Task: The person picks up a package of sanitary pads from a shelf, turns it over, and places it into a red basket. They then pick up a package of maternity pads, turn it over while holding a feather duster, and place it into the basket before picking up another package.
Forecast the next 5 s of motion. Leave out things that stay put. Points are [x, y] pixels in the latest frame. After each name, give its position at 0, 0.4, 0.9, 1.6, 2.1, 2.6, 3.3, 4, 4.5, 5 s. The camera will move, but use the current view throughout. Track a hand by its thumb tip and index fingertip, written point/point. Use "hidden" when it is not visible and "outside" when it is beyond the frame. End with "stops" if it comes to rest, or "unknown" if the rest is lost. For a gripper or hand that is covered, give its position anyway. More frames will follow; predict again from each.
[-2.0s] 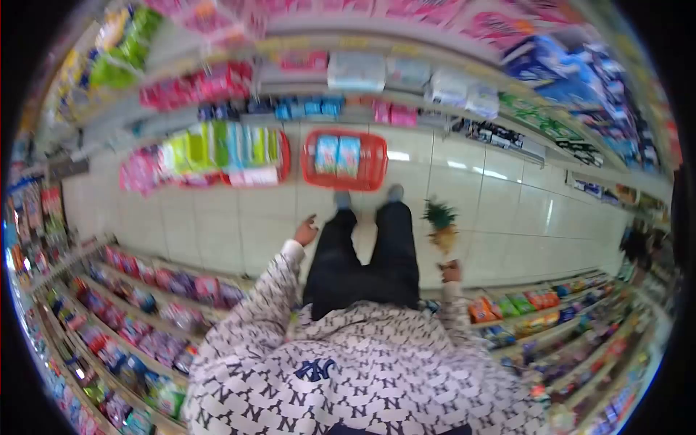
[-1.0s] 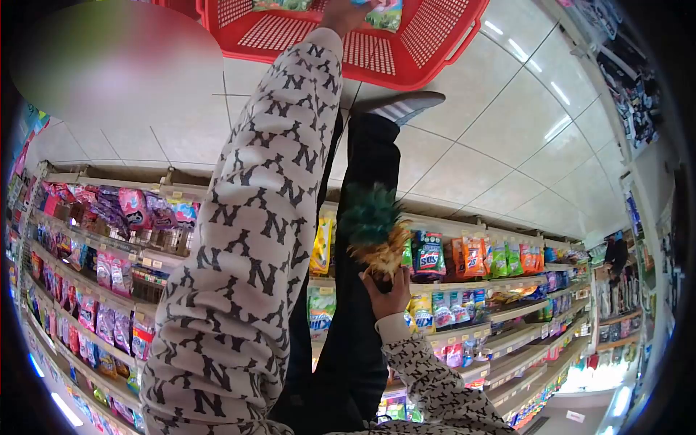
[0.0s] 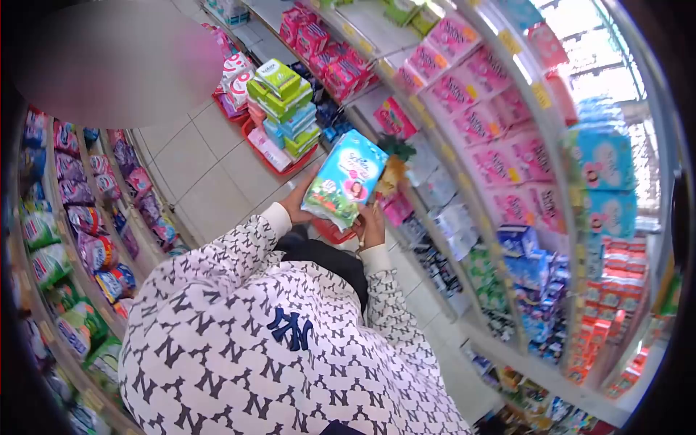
green and tan feather duster: [394, 165] [458, 169] [350, 213] [444, 133] [457, 169] [460, 155] [446, 151] [372, 162] [509, 175] [433, 162]
blue Softex maternity pad pack: [346, 179] [347, 153] [368, 157] [371, 158] [376, 185] [400, 179] [354, 184] [342, 154] [357, 169] [386, 221]
left hand: [318, 172]/[336, 175] [312, 149]/[338, 153] [327, 163]/[349, 171] [340, 136]/[370, 137] [352, 166]/[368, 173] [380, 161]/[384, 138] [325, 156]/[360, 167] [315, 133]/[355, 133] [318, 135]/[359, 139] [371, 188]/[396, 152]
right hand: [366, 206]/[364, 198] [448, 218]/[443, 219] [422, 224]/[424, 222] [427, 203]/[410, 191] [457, 225]/[456, 220] [434, 210]/[426, 196] [438, 213]/[439, 208] [415, 215]/[417, 206] [477, 222]/[464, 216] [463, 220]/[454, 221]

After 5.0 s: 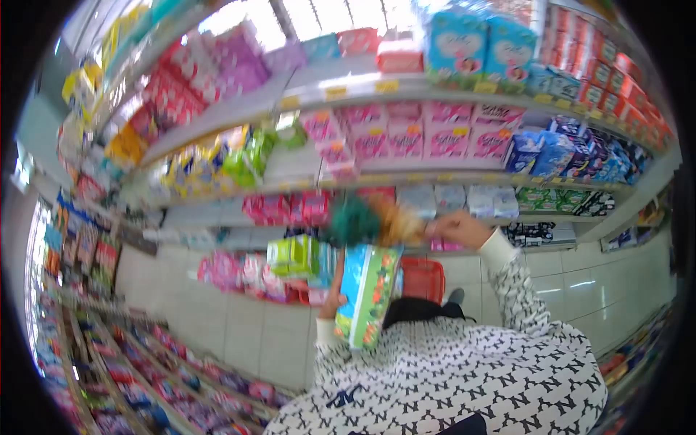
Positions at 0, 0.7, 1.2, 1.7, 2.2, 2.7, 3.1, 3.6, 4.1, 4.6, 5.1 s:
green and tan feather duster: [376, 222] [578, 104] [578, 38] [606, 125] [604, 118] [572, 129] [480, 254] [425, 343] [449, 349] [443, 246] [454, 217]
blue Softex maternity pad pack: [365, 296] [489, 103] outside outside stops
blue Softex maternity pad pack: hidden hidden hidden hidden hidden [393, 278] [393, 278] [393, 278] [406, 281] [424, 285] [379, 264]
left hand: [343, 288]/[349, 246] [497, 169]/[448, 84] outside outside outside [438, 8]/outside [393, 220]/[392, 201] [397, 299]/[390, 293] [410, 298]/[391, 291] [418, 302]/[389, 276] [344, 283]/[367, 275]
right hand: [434, 225]/[435, 230] [537, 145]/[515, 134] [553, 68]/[533, 56] [572, 138]/[574, 130] [582, 140]/[577, 135] [575, 171]/[566, 171] [495, 282]/[505, 283] [435, 354]/[444, 356] [445, 361]/[453, 361] [416, 286]/[422, 276] [455, 271]/[451, 275]

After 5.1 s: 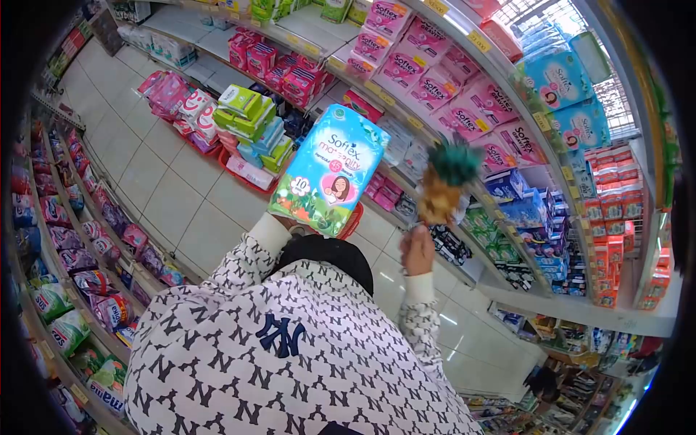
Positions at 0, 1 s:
green and tan feather duster: [447, 183] [439, 139]
left hand: [302, 164]/[330, 172] [309, 144]/[331, 148]
right hand: [415, 229]/[404, 229] [433, 195]/[429, 192]

